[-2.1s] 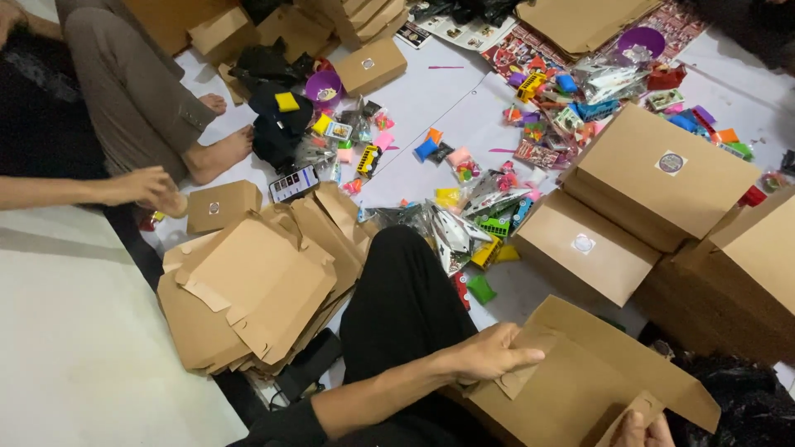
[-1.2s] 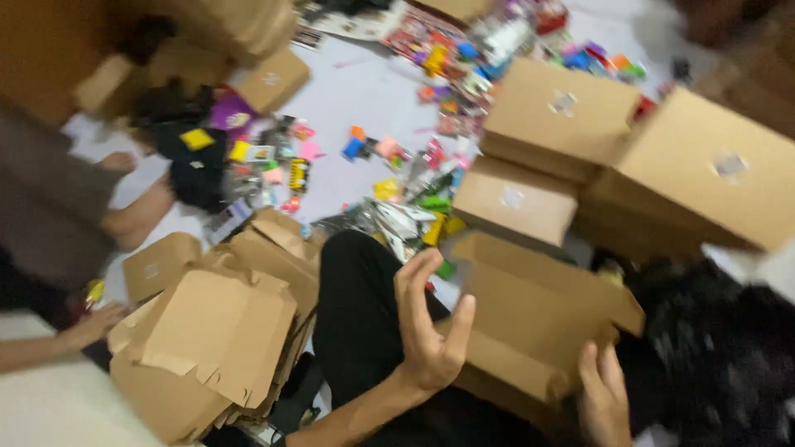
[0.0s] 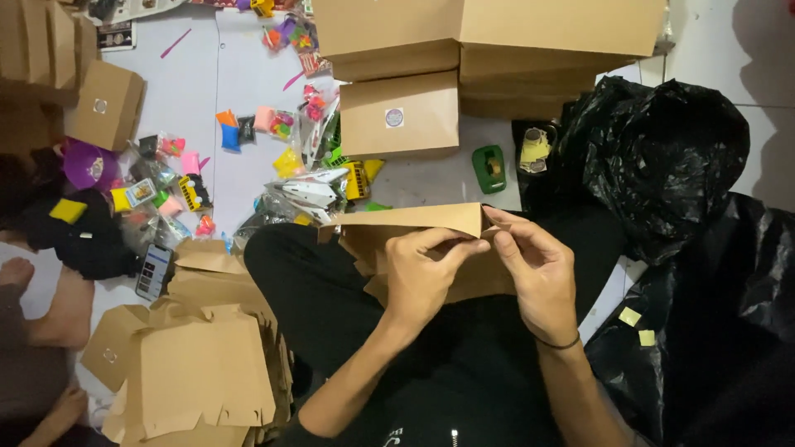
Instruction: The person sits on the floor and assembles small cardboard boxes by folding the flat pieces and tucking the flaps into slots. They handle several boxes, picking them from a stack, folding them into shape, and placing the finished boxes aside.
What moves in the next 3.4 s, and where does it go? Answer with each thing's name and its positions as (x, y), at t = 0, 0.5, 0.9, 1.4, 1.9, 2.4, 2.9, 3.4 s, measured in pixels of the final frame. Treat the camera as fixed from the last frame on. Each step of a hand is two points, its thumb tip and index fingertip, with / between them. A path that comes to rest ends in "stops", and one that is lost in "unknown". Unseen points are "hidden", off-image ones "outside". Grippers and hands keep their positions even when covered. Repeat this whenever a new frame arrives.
left hand: (486, 246)/(476, 239) (482, 247)/(473, 243) (476, 250)/(470, 245) (478, 251)/(473, 247) (487, 251)/(471, 240) (478, 251)/(476, 242) (479, 251)/(474, 238) (456, 245)/(449, 233)
right hand: (496, 230)/(487, 235) (487, 234)/(482, 236) (486, 233)/(483, 236) (492, 235)/(486, 243) (481, 236)/(477, 239) (487, 239)/(483, 239) (484, 240)/(483, 244) (468, 263)/(472, 248)

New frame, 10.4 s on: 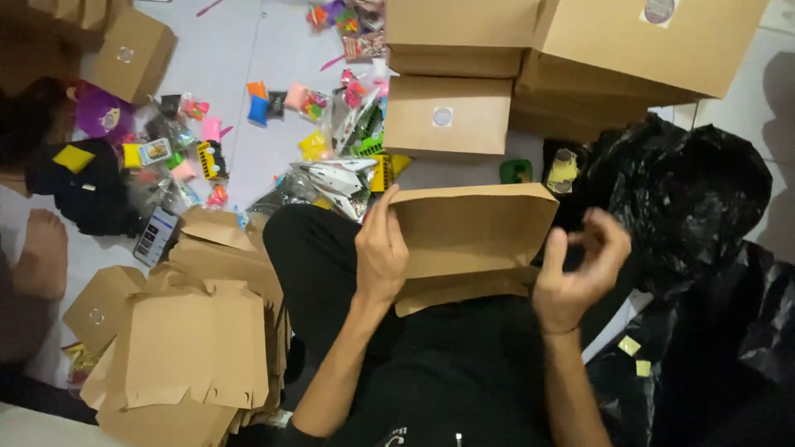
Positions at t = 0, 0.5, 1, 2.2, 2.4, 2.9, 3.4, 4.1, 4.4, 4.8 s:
partly folded brown cardboard box: (470, 242) (475, 241) (470, 231) (472, 264) (468, 259) (461, 254) (460, 254) (445, 259) (340, 247) (156, 292)
left hand: (391, 212)/(398, 183) (398, 203)/(419, 181) (382, 194)/(402, 172) (422, 263)/(423, 266) (419, 263)/(416, 264) (415, 262)/(417, 253) (415, 259)/(414, 248) (386, 286)/(390, 257) (292, 302)/(296, 290) (140, 351)/(147, 338)
right hand: (545, 229)/(581, 211) (557, 213)/(539, 207) (537, 277)/(528, 235) (531, 289)/(523, 272) (543, 286)/(551, 236) (531, 272)/(537, 232) (542, 283)/(534, 266) (500, 287)/(498, 245) (439, 295)/(428, 255) (294, 310)/(288, 299)

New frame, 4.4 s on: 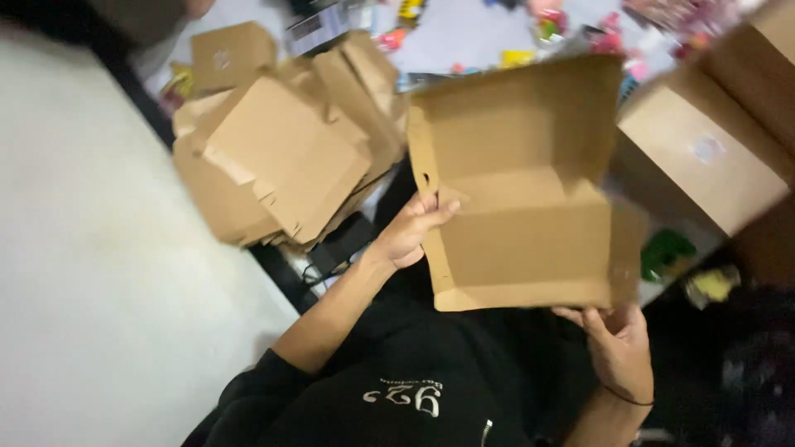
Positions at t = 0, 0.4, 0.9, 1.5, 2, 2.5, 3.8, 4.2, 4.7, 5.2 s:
partly folded brown cardboard box: (519, 192) (344, 101) (295, 109) (215, 163) (227, 164) stops
flat die-cut cardboard box blank: hidden hidden hidden (290, 87) (290, 87) (306, 84) (320, 39) (516, 193) (641, 279) (654, 405)
left hand: (451, 208)/(462, 200) (290, 142)/(298, 134) (249, 145)/(254, 143) (205, 184)/(207, 205) (283, 139)/(257, 120) (310, 157)/(294, 115) (303, 154)/(288, 111) (337, 138)/(379, 129) (485, 233)/(496, 198) (625, 295)/(642, 210)
right hand: (588, 312)/(599, 267) (434, 213)/(429, 197) (358, 148)/(363, 128) (353, 147)/(352, 135) (323, 104)/(318, 99) (329, 115)/(332, 113) (394, 82)/(382, 74) (632, 262)/(640, 245) (790, 392)/outside (783, 378)/(759, 367)

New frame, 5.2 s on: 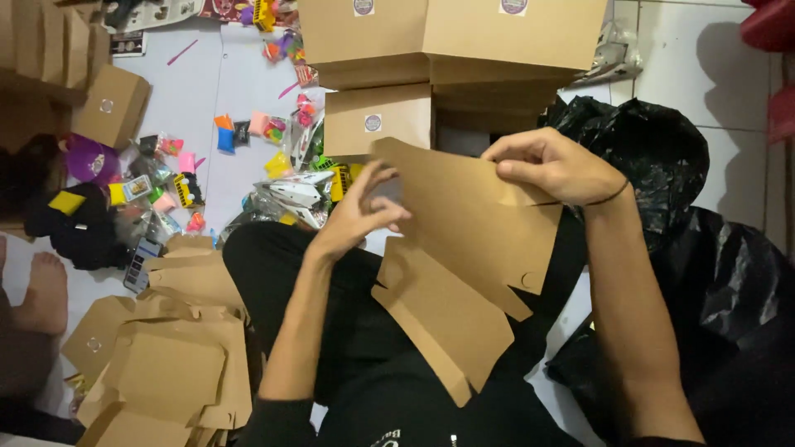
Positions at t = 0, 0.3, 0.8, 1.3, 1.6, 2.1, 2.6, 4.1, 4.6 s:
flat die-cut cardboard box blank: (462, 255) (452, 255) (444, 245) (426, 248) (433, 249) (434, 246) (430, 257) (426, 269) (431, 276)
left hand: (399, 212)/(373, 157) (391, 204)/(388, 191) (362, 208)/(353, 184) (332, 203)/(336, 168) (349, 204)/(346, 166) (357, 198)/(361, 168) (380, 193)/(381, 179) (377, 223)/(382, 170) (396, 225)/(399, 180)
right hand: (500, 165)/(485, 173) (502, 157)/(488, 153) (541, 182)/(539, 138) (500, 196)/(505, 176) (556, 175)/(523, 165) (515, 174)/(521, 151) (493, 191)/(507, 173) (499, 227)/(501, 214) (420, 232)/(443, 223)

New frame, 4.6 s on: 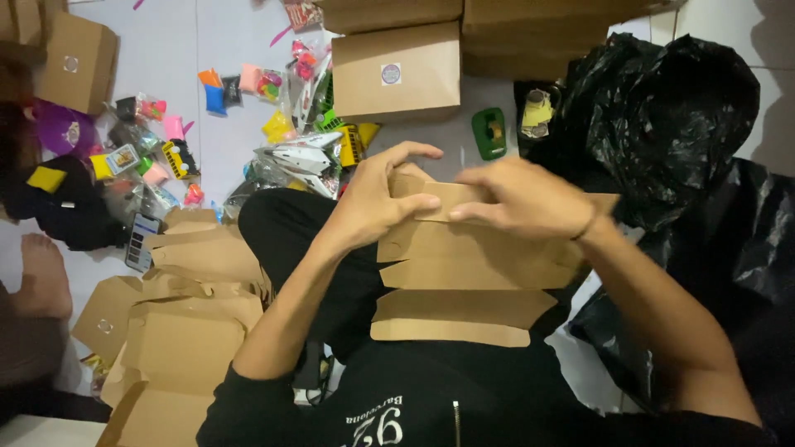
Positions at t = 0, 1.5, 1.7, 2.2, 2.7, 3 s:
flat die-cut cardboard box blank: (472, 261) (447, 244) (440, 246) (440, 237) (433, 236) (433, 228)
left hand: (433, 206)/(437, 156) (362, 189)/(370, 191) (362, 183)/(367, 187) (363, 218)/(336, 208) (475, 202)/(468, 198) (476, 192)/(471, 187)
right hand: (457, 214)/(481, 203) (551, 194)/(545, 165) (537, 189)/(532, 176) (519, 189)/(512, 184) (500, 197)/(494, 196) (491, 187)/(489, 183)

